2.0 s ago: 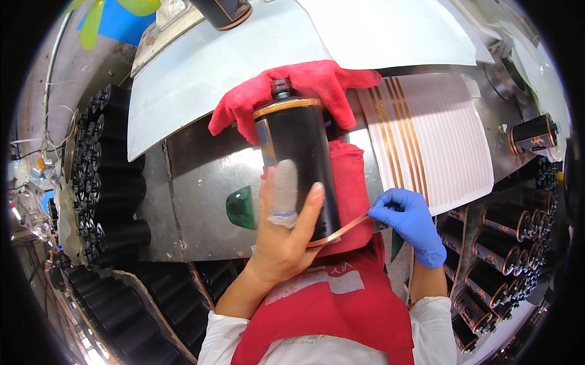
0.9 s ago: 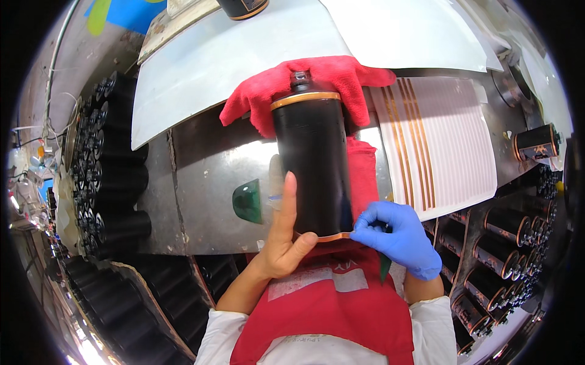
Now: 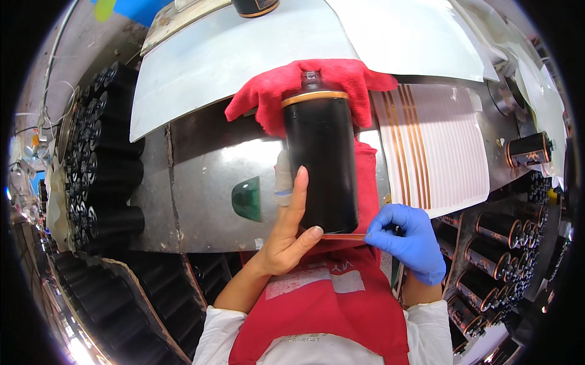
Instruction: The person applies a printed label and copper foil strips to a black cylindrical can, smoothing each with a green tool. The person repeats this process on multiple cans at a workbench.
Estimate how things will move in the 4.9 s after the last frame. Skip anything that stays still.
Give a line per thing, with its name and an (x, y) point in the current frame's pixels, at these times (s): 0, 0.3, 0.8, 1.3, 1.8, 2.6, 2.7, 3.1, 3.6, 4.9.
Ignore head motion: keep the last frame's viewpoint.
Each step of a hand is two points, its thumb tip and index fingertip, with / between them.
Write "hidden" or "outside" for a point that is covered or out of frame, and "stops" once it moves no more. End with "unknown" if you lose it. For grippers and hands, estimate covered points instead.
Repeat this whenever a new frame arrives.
copper foil strip: (340, 236) (340, 234) (338, 232) (332, 233) (333, 233) (354, 232) (354, 231) (334, 235) (323, 235) (342, 229)
green smoothing tool: (396, 265) (391, 258) (380, 262) (377, 269) (371, 270) (379, 271) (378, 271) (364, 274) (353, 284) (372, 268)
left hand: (315, 229)/(298, 171) (326, 233)/(303, 173) (344, 233)/(319, 173) (314, 226)/(292, 167) (336, 243)/(312, 184) (333, 241)/(340, 236) (333, 242)/(340, 236) (328, 240)/(349, 211) (326, 245)/(321, 191) (337, 230)/(319, 183)
right hand: (364, 238)/(369, 234) (362, 225)/(366, 222) (351, 231)/(358, 213) (350, 237)/(358, 220) (349, 235)/(362, 219) (358, 236)/(362, 223) (359, 236)/(363, 224) (349, 239)/(360, 225) (340, 248)/(347, 238) (358, 221)/(360, 219)

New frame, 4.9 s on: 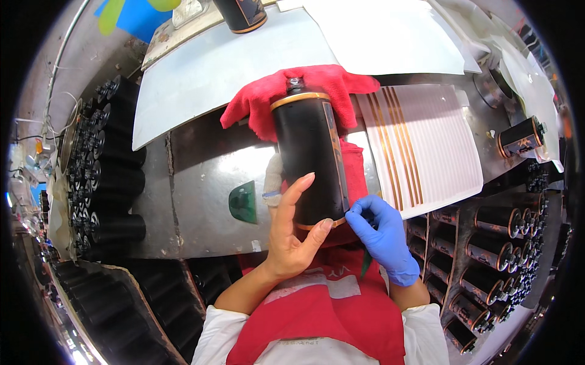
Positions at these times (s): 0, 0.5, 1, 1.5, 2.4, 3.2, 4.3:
black can with printed label: (310, 157) (311, 157) (311, 157) (311, 158) (310, 155) (303, 160) (298, 163)
copper foil strip: (333, 224) (331, 223) (334, 223) (322, 226) (334, 223) (309, 230) (310, 231)
green smoothing tool: (366, 262) (368, 261) (398, 226) (382, 236) (378, 236) (339, 236) (353, 226)
left hand: (327, 223)/(308, 179) (323, 223)/(304, 174) (322, 217)/(305, 170) (330, 220)/(307, 168) (339, 224)/(336, 167) (320, 220)/(286, 163) (314, 228)/(274, 171)
right hand: (348, 216)/(351, 215) (346, 215)/(350, 213) (393, 173)/(388, 184) (368, 179)/(364, 185) (378, 227)/(388, 205) (337, 233)/(344, 210) (351, 220)/(357, 199)

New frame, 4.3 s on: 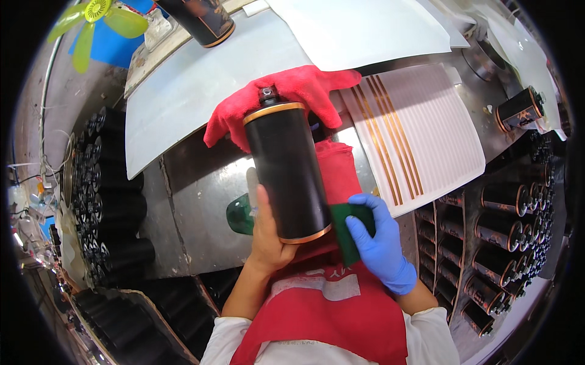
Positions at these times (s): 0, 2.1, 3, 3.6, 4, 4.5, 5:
black can with printed label: (287, 172) (525, 322) hidden hidden hidden hidden hidden
green smoothing tool: (350, 229) hidden hidden hidden hidden (353, 215) (428, 233)
plain black can: hidden hidden hidden (121, 258) (140, 291) (285, 178) (298, 166)
left hand: (312, 234)/(263, 184) (310, 224)/(325, 210) (341, 218)/(343, 193) (110, 243)/(107, 248) (144, 270)/(132, 270) (279, 182)/(249, 139) (290, 168)/(278, 139)

